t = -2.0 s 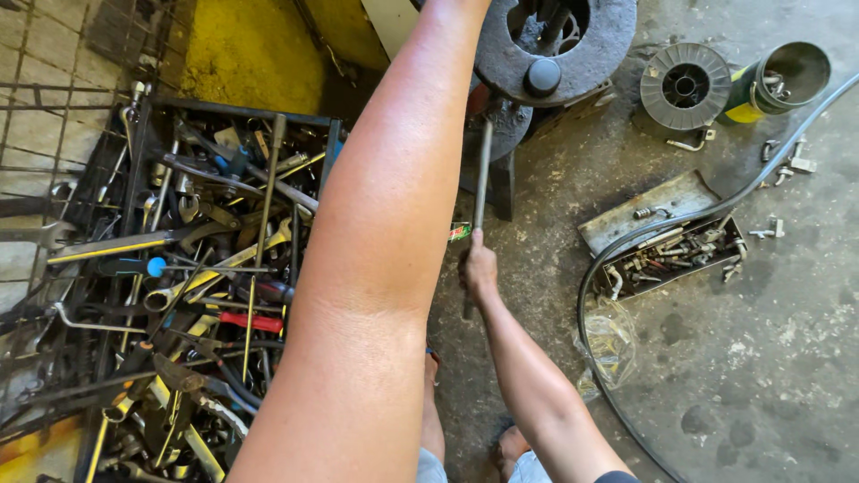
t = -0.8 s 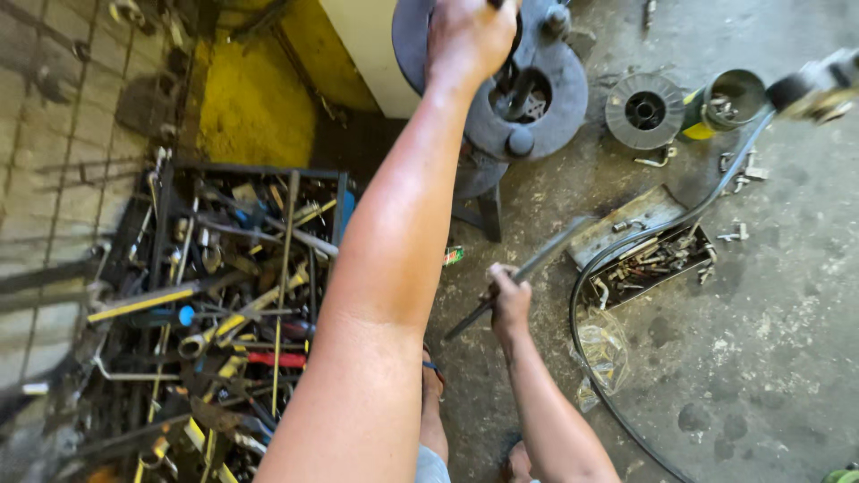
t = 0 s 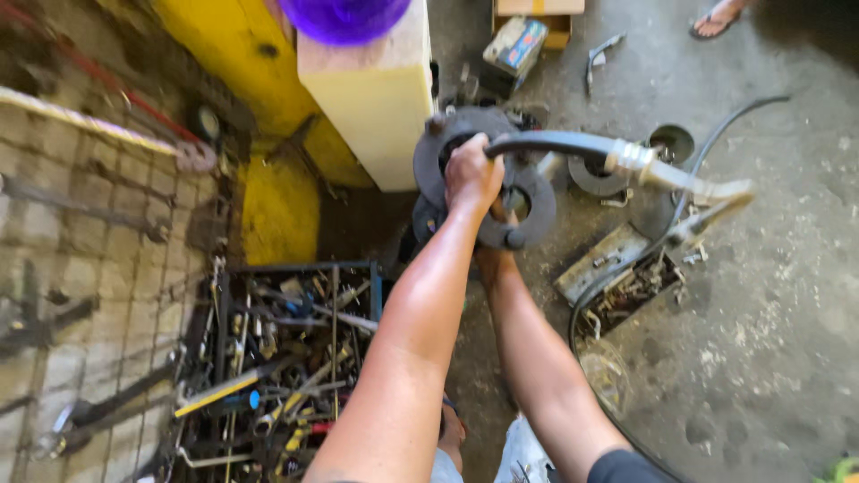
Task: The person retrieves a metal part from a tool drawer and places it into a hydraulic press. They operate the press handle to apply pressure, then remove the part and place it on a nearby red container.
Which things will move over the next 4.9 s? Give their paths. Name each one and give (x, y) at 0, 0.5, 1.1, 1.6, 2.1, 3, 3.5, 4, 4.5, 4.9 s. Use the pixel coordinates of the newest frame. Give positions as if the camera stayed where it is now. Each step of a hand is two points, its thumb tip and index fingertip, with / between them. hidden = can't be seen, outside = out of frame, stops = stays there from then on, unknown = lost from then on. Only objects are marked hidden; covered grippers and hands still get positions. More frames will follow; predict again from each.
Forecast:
long steel handle bar: (517, 201) (549, 273) (476, 126) (475, 154) (475, 163) (490, 159) stops
black hose with metal fittings: (564, 142) (493, 116) (341, 87) (294, 156) (343, 136) (498, 173) (520, 286) (636, 360) (618, 346) (667, 301)
left hand: (505, 147)/(493, 157) (479, 133)/(470, 147) (405, 142)/(418, 176) (397, 188)/(414, 220) (423, 186)/(435, 212) (501, 240)/(499, 267) (514, 291)/(510, 315) outside/(617, 446) (622, 475)/(621, 448) (686, 406)/(678, 392)
right hand: (500, 192)/(484, 179) (537, 236)/(533, 240) (498, 174)/(488, 138) (466, 180)/(440, 150) (476, 181)/(458, 143) outside (600, 257)/(600, 247) (562, 183)/(564, 185) (633, 151)/(614, 164) (658, 95)/(635, 111)

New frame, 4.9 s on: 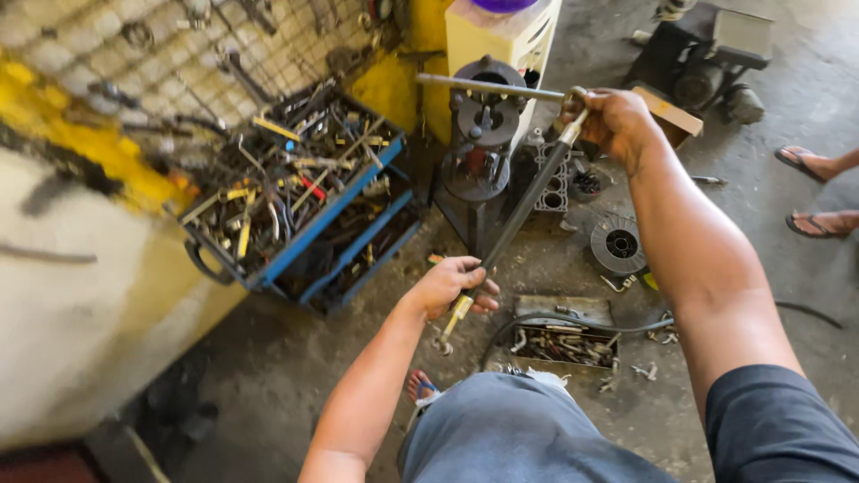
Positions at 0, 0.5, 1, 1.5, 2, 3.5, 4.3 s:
black hose with metal fittings: (521, 212) (543, 216) (474, 346) outside outside outside outside
left hand: (483, 269)/(490, 273) (535, 286)/(539, 286) (499, 410)/(479, 401) outside outside outside outside
right hand: (589, 90)/(573, 92) (552, 80)/(540, 86) (412, 240)/(402, 248) outside outside outside outside

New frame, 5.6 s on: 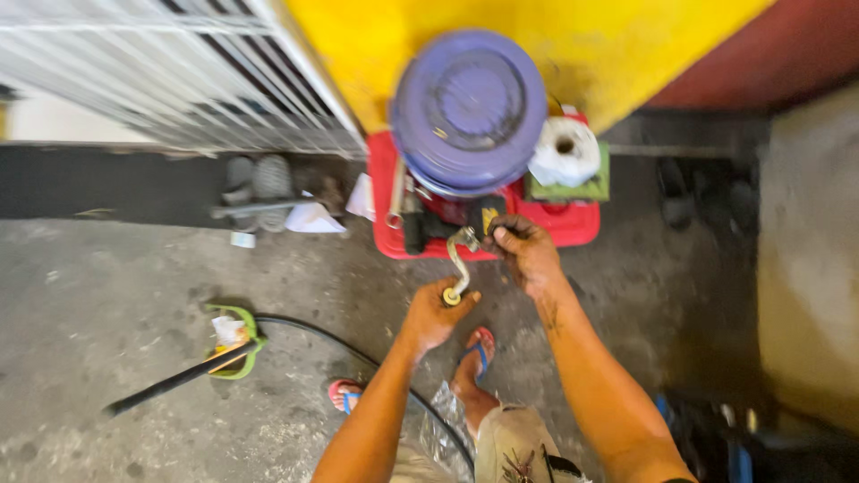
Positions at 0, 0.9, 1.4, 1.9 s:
black hose with metal fittings: (451, 295) outside outside outside
left hand: (477, 297)/(465, 304) outside outside outside
right hand: (498, 230)/(494, 222) outside outside outside

